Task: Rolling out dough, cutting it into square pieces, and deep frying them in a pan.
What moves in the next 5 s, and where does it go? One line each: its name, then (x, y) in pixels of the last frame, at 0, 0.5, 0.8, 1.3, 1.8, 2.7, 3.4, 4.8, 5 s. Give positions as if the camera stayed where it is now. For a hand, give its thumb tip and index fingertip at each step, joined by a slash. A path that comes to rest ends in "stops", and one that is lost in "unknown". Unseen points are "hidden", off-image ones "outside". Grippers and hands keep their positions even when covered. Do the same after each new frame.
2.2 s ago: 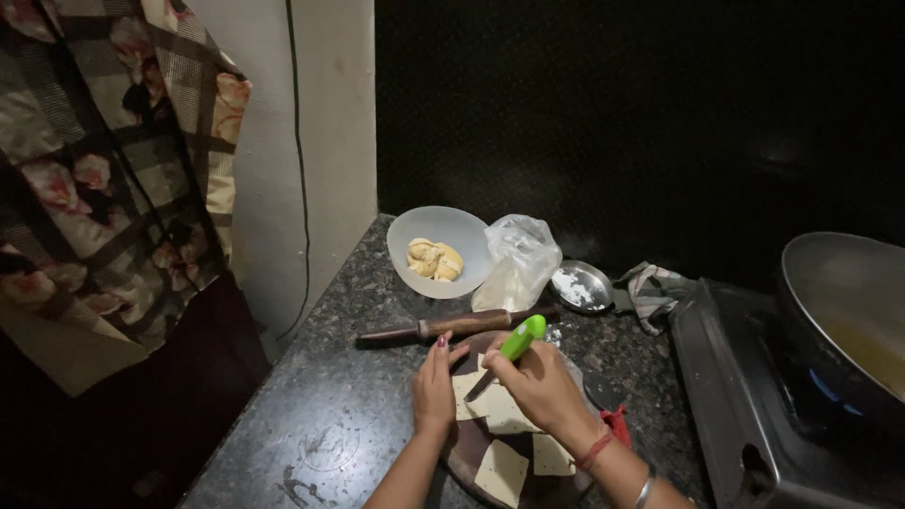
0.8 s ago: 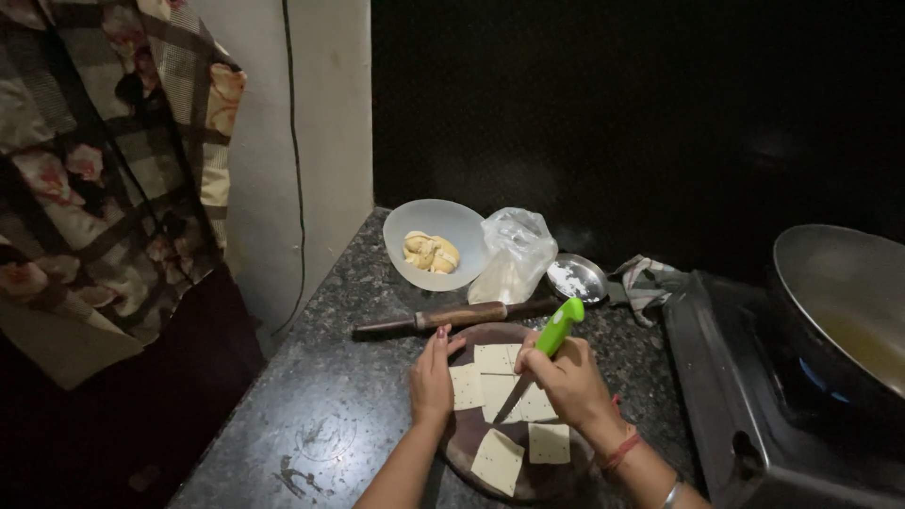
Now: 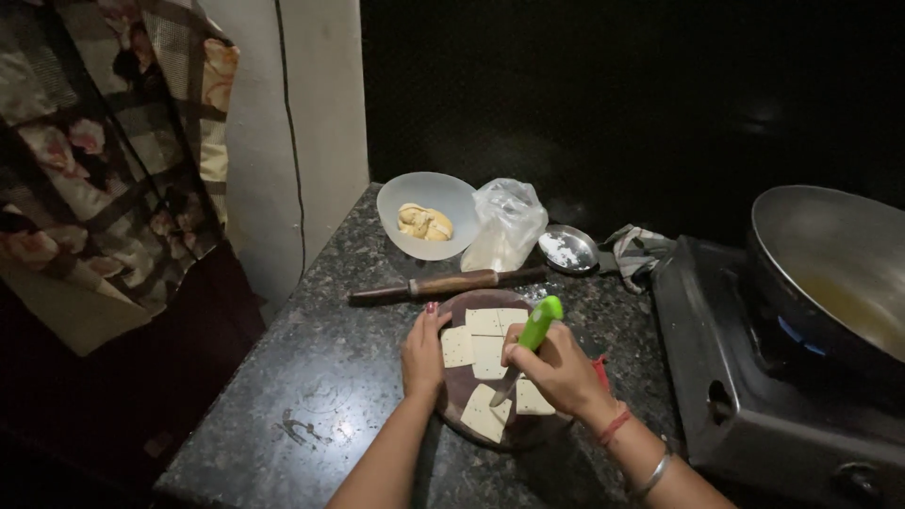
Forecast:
green-handled knife: (527, 344) (512, 350) (518, 360) (546, 350) (525, 347) (580, 343) (586, 354) (611, 335) (611, 342)
left hand: (430, 308)/(441, 311) (429, 308)/(439, 309) (430, 309)/(438, 307) (431, 310)/(438, 309) (432, 309)/(439, 311) (433, 312)/(441, 313) (433, 313)/(441, 311) (462, 322)/(443, 311) (461, 325)/(444, 318)
right hand: (512, 349)/(513, 363) (491, 361)/(495, 374) (500, 364)/(506, 374) (530, 353)/(529, 368) (509, 346)/(509, 362) (563, 336)/(556, 348) (573, 350)/(565, 358) (597, 333)/(587, 342) (598, 327)/(600, 322)

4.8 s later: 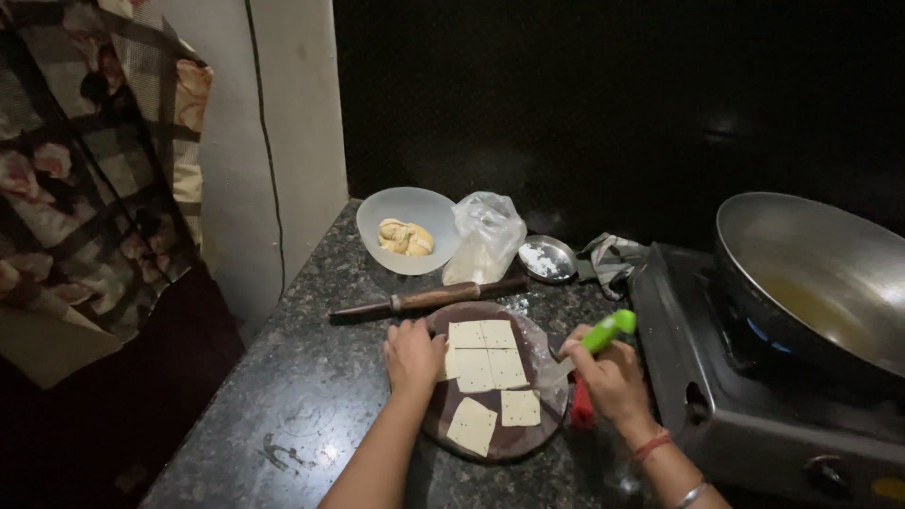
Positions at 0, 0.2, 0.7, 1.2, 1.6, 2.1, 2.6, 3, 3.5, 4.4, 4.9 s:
green-handled knife: (588, 345) (589, 352) (583, 397) (591, 401) stops
square dough piece: (448, 363) (446, 368) (446, 375) (583, 324) (836, 291) (812, 330) (803, 328) stops
square dough piece: (520, 407) (520, 407) (520, 407) (520, 407) hidden hidden hidden hidden hidden hidden (531, 427)
left hand: (444, 338)/(425, 328) (443, 342)/(426, 335) (450, 358)/(441, 345) (586, 296)/(578, 282) (777, 234)/(759, 227) (872, 244)/(844, 236) (842, 234)/(822, 231) (829, 239)/(813, 232) (862, 245)/(845, 241) (722, 293)/(712, 282) (500, 402)/(482, 385)
right hand: (575, 344)/(566, 353) (576, 338)/(578, 333) (589, 376)/(574, 346) (586, 314)/(580, 284) (833, 274)/(829, 265) (833, 317)/(827, 310) outside/(901, 254) outside outside (738, 334)/(732, 318) (537, 422)/(545, 402)

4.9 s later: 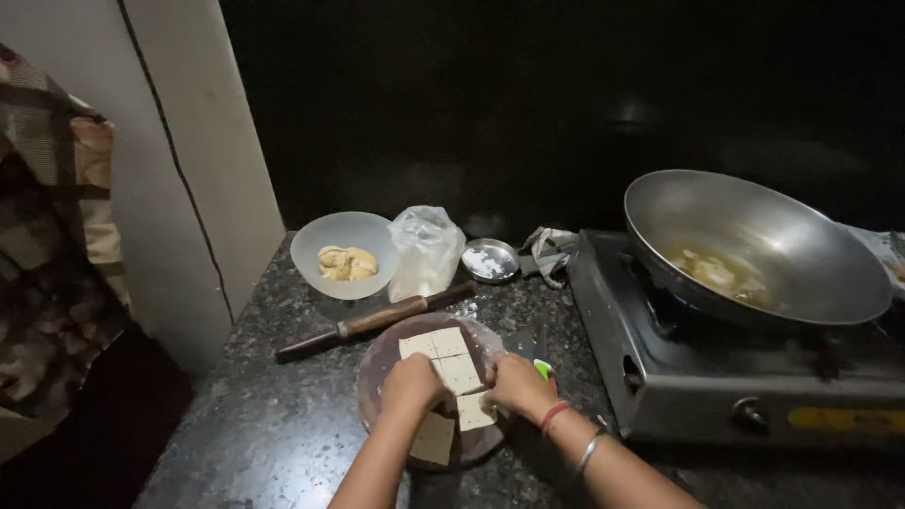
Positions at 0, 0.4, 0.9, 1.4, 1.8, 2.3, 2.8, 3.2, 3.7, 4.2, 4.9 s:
square dough piece: (475, 410) (465, 412) (505, 346) (765, 215) (868, 215) (886, 240) (877, 248) (877, 248) (877, 248) (877, 248) hidden
square dough piece: (433, 438) (425, 438) (433, 418) (634, 246) (811, 206) (816, 217) (795, 232) (841, 228) (844, 267) (808, 276) hidden
left hand: (449, 393)/(432, 381) (419, 424)/(399, 404) (422, 395)/(412, 382) (598, 248)/(598, 230) (736, 216)/(733, 200) (737, 223)/(741, 208) (730, 233)/(732, 224) (778, 224)/(773, 209) (775, 202)/(755, 198) (790, 180)/(763, 183) (901, 176)/(838, 182)
right hand: (488, 405)/(494, 385) (477, 395)/(482, 396) (508, 336)/(501, 330) (728, 217)/(719, 212) (804, 214)/(798, 211) (766, 255)/(756, 249) (770, 261)/(759, 256) (790, 236)/(771, 226) (794, 266)/(781, 260) outside/(903, 222) outside

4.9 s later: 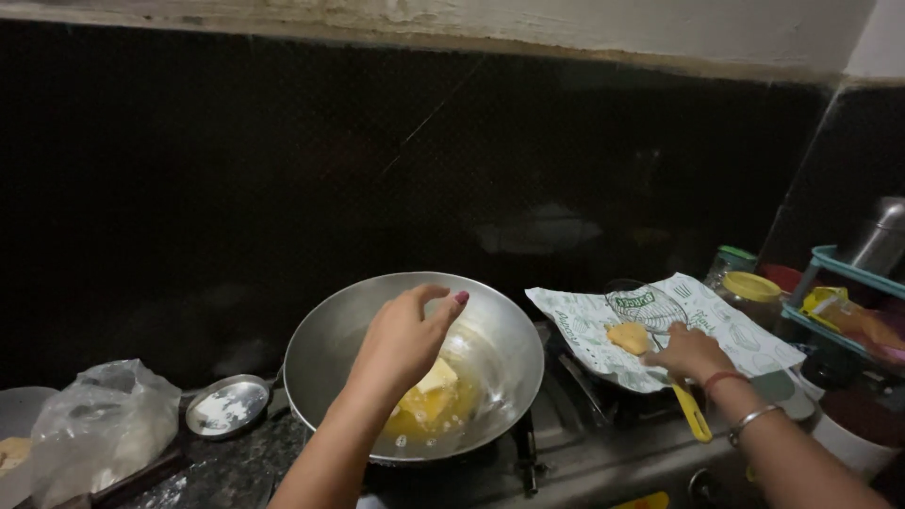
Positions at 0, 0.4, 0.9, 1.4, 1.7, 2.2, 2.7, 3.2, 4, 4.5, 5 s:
golden fried dough piece: (628, 336) (628, 336) (614, 333) (612, 341) (614, 343) (614, 344) (607, 337) (613, 327) (609, 349) stops
wire skimmer with yellow handle: (670, 370) (670, 370) (670, 370) (670, 370) (670, 370) (670, 370) (670, 370) (670, 370) (681, 352) (588, 249) (517, 312)
left hand: (465, 295)/(444, 296) (450, 302)/(428, 298) (441, 308)/(423, 306) (436, 308)/(418, 303) (436, 308)/(418, 302) (434, 309)/(418, 303) (435, 309)/(416, 304) (430, 310)/(412, 306) (424, 302)/(410, 299) (364, 269)/(356, 278) (341, 340)/(339, 343)
right hand: (644, 369)/(673, 342) (627, 348)/(622, 315) (620, 341)/(608, 334) (625, 324)/(617, 317) (623, 341)/(623, 325) (623, 344)/(625, 326) (601, 355)/(615, 323) (618, 310)/(610, 326) (681, 365)/(687, 358) (598, 259)/(603, 257) (523, 318)/(529, 309)

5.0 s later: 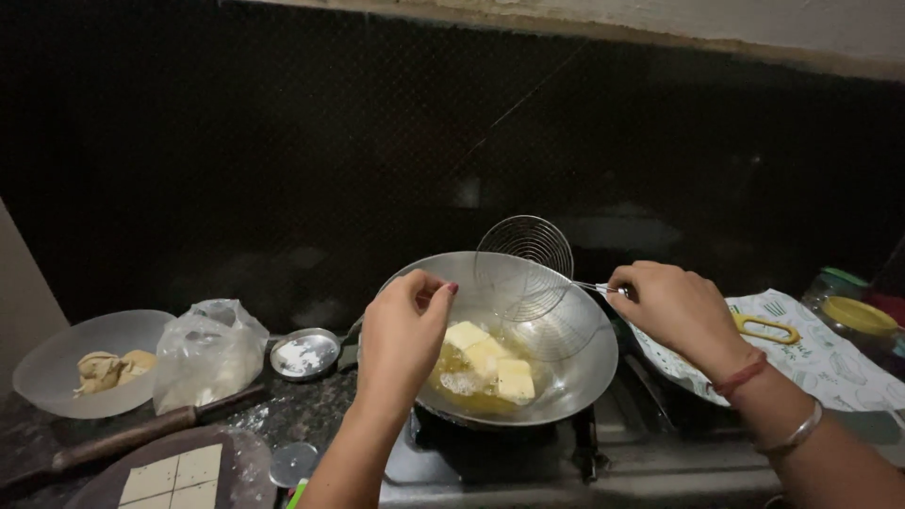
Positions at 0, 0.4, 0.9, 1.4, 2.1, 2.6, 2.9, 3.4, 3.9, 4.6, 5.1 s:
square dough piece: (515, 378) (515, 378) (515, 378) (515, 378) (515, 378) (515, 378) (515, 378) (488, 386) (467, 385) (467, 385) hidden
wire skimmer with yellow handle: (605, 288) (590, 294) (574, 286) (575, 304) (551, 300) (592, 300) (606, 294) (597, 320) (590, 313) (584, 300) (587, 302)
left hand: (449, 287)/(443, 291) (449, 300)/(444, 301) (437, 288)/(431, 291) (437, 288)/(430, 294) (425, 283)/(421, 286) stops
right hand: (610, 296)/(615, 289) (598, 302)/(597, 296) (578, 289)/(576, 282) (579, 312)/(575, 303) (556, 309)/(557, 300) (596, 310)/(596, 297) (615, 305)/(613, 294) (604, 325)/(604, 316) (602, 317)/(600, 304) (590, 307)/(593, 296) (601, 308)/(597, 299)

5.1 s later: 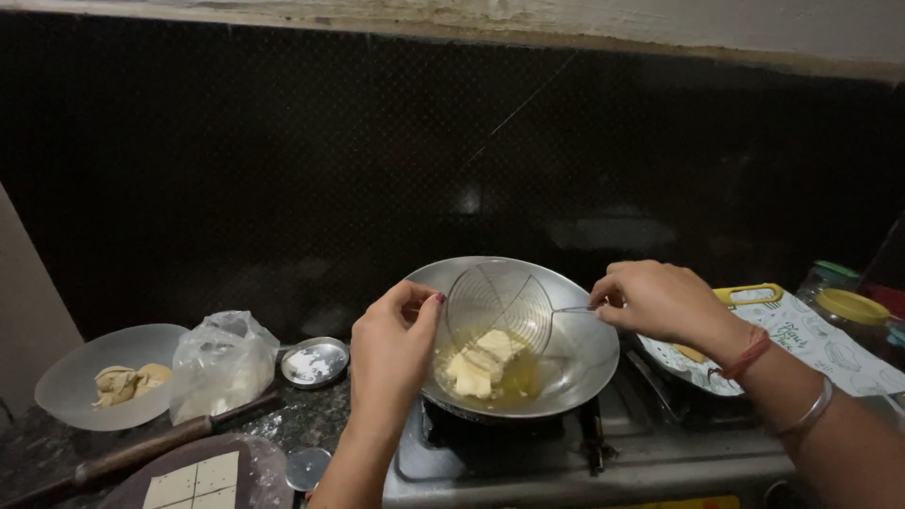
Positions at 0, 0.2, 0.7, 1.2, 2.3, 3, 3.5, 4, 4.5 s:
wire skimmer with yellow handle: (587, 308) (586, 315) (596, 314) (583, 328) (574, 323) (587, 319) (583, 323) (593, 302) (599, 302)
left hand: (435, 296)/(432, 300) (434, 297)/(433, 302) (434, 298)/(431, 301) (433, 298)/(429, 303) (416, 281)/(417, 289) (416, 286)/(415, 290) stops
right hand: (600, 313)/(596, 305) (601, 318)/(595, 312) (613, 317)/(605, 314) (594, 333)/(589, 322) (580, 329)/(578, 318) (601, 324)/(597, 316) (592, 326)/(590, 318) (603, 309)/(601, 304) (608, 313)/(609, 311)

